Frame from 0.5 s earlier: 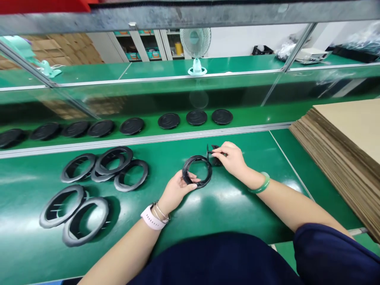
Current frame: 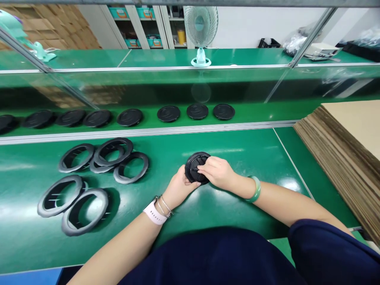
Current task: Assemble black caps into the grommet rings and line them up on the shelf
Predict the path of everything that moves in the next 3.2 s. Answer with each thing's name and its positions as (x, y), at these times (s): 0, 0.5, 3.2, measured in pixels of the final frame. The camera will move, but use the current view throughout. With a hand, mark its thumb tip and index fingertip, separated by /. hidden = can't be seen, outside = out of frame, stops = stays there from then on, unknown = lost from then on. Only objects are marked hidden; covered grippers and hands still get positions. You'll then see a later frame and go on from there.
round black cap: (199, 168) (199, 169) (215, 147)
black grommet ring: (198, 168) (198, 169) (215, 147)
right hand: (201, 170)/(198, 171) (201, 170)/(200, 170) (215, 140)/(215, 138)

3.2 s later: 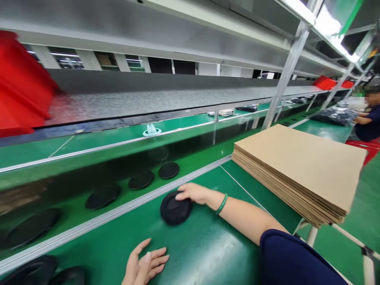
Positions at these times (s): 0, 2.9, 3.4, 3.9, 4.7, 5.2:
round black cap: (176, 207) hidden (187, 164) stops
black grommet ring: (176, 207) hidden (187, 164) stops
black grommet ring: outside outside outside outside (122, 272) (122, 272)
black grommet ring: hidden hidden (184, 201) (195, 193) (196, 209) (196, 209)
black grommet ring: outside outside outside outside (156, 230) (156, 238)

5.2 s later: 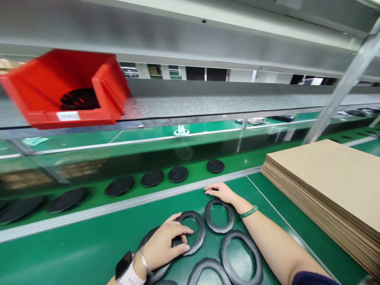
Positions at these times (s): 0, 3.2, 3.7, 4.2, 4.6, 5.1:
black grommet ring: (189, 232) hidden hidden (190, 233) (189, 226) (182, 216)

